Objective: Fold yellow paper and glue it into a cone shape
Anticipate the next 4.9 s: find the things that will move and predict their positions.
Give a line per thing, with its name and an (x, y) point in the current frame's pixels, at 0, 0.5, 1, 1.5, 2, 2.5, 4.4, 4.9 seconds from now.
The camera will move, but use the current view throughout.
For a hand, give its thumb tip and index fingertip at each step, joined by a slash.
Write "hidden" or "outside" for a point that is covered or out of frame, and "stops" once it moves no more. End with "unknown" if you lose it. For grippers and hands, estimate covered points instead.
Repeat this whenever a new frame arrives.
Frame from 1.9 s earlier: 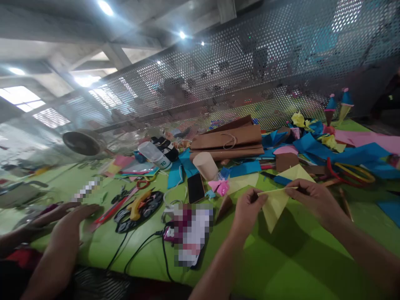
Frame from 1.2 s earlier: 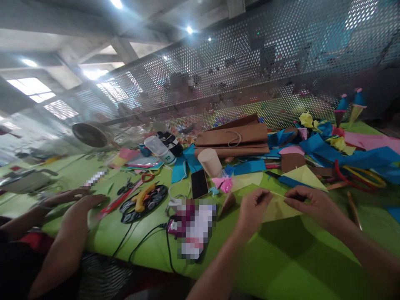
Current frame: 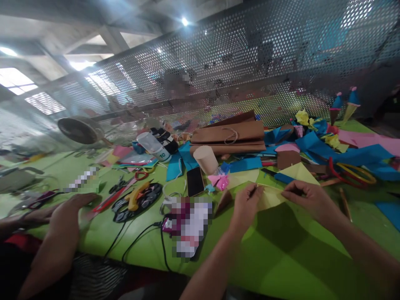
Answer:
folded yellow paper: (271, 197) (272, 197) (273, 205) (272, 214) (285, 206) (286, 200) (285, 205) (275, 198)
left hand: (263, 187)/(259, 198) (262, 188)/(258, 199) (269, 193)/(270, 198) (268, 191)/(265, 202) (275, 200)/(274, 209) (272, 194)/(272, 195) (278, 199)/(281, 196) (282, 200)/(280, 194)
right hand: (280, 193)/(284, 197) (282, 190)/(284, 195) (279, 196)/(280, 198) (278, 197)/(282, 203) (281, 194)/(283, 196) (286, 187)/(289, 191) unknown

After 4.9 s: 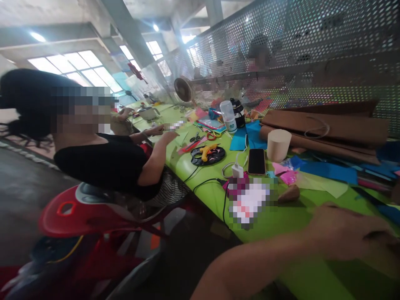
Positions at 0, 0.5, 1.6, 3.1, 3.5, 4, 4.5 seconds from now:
folded yellow paper: (379, 235) (363, 219) outside outside outside outside outside
left hand: (395, 246)/(388, 235) (350, 196)/(347, 203) (394, 233)/(366, 231) (385, 221)/(369, 226) (383, 226)/(378, 228) (379, 222)/(376, 223) (374, 222)/(366, 226)

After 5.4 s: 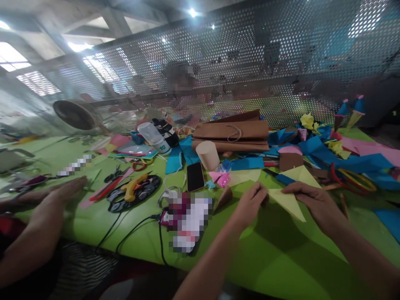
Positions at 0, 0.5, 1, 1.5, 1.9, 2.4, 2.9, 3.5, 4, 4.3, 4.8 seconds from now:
folded yellow paper: (286, 202) (279, 191) (273, 187) (277, 190) (278, 192) (276, 189) (280, 194) (284, 194) (287, 196) (288, 197) (287, 193)
left hand: (268, 189)/(266, 198) (266, 187)/(266, 195) (265, 185)/(261, 197) (270, 190)/(268, 200) (268, 192)/(264, 202) (266, 192)/(263, 201) (277, 199)/(272, 207) (274, 196)/(274, 202) (277, 199)/(280, 201) (277, 201)/(280, 204) (269, 189)/(274, 197)

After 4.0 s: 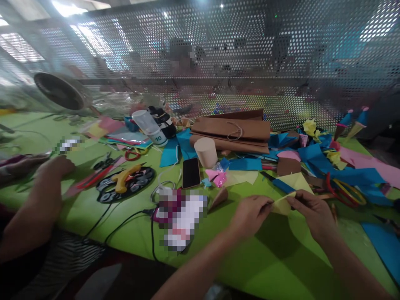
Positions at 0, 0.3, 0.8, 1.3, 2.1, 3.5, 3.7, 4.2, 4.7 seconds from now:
folded yellow paper: (283, 204) (283, 205) (283, 200) (280, 209) (269, 200) (255, 188) stops
scissors with red and yellow handles: (342, 192) (342, 192) (342, 192) (342, 192) (334, 190) (297, 221) (286, 223) (284, 222) (282, 223)
left hand: (273, 206)/(275, 207) (272, 207)/(274, 209) (266, 196)/(269, 203) (275, 209)/(273, 210) (265, 194)/(260, 208) (249, 184)/(250, 197) stops
right hand: (287, 198)/(289, 204) (286, 198)/(288, 203) (296, 192)/(297, 191) (282, 202)/(283, 205) (337, 187)/(332, 191) (299, 250)/(286, 215) (288, 250)/(276, 218) (285, 248)/(274, 217) (282, 249)/(269, 220)

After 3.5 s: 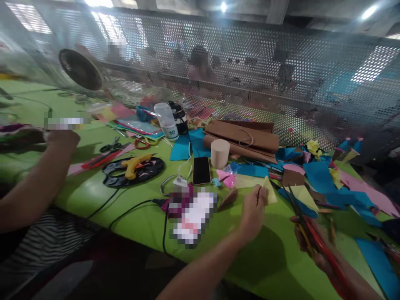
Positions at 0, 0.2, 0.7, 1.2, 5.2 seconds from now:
scissors with red and yellow handles: (306, 227) (294, 227) (291, 226) (291, 226) (335, 207)
left hand: (265, 187)/(263, 200) (264, 187)/(262, 200) (265, 188)/(262, 201) (265, 189)/(263, 201) (273, 196)/(269, 201)
right hand: (310, 251)/(294, 220) (300, 250)/(284, 222) (298, 248)/(282, 221) (298, 247)/(279, 223) (329, 196)/(327, 199)

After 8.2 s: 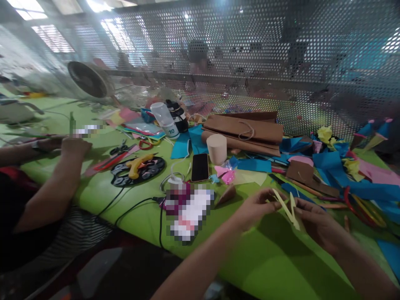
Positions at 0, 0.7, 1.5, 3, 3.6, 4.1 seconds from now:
folded yellow paper: (282, 204) (275, 198) (275, 198) (287, 204) stops
folded yellow paper: (294, 212) (298, 200) (284, 200) (291, 209) stops
left hand: (286, 206)/(284, 201) (272, 196)/(270, 198) (281, 204)/(277, 202) (286, 200)/(282, 203) (280, 196)/(278, 206) (279, 196)/(280, 196)
right hand: (291, 208)/(284, 205) (302, 200)/(299, 196) (287, 211)/(279, 194) (295, 201)/(295, 201) (295, 202)/(295, 204) (295, 203)/(295, 205)

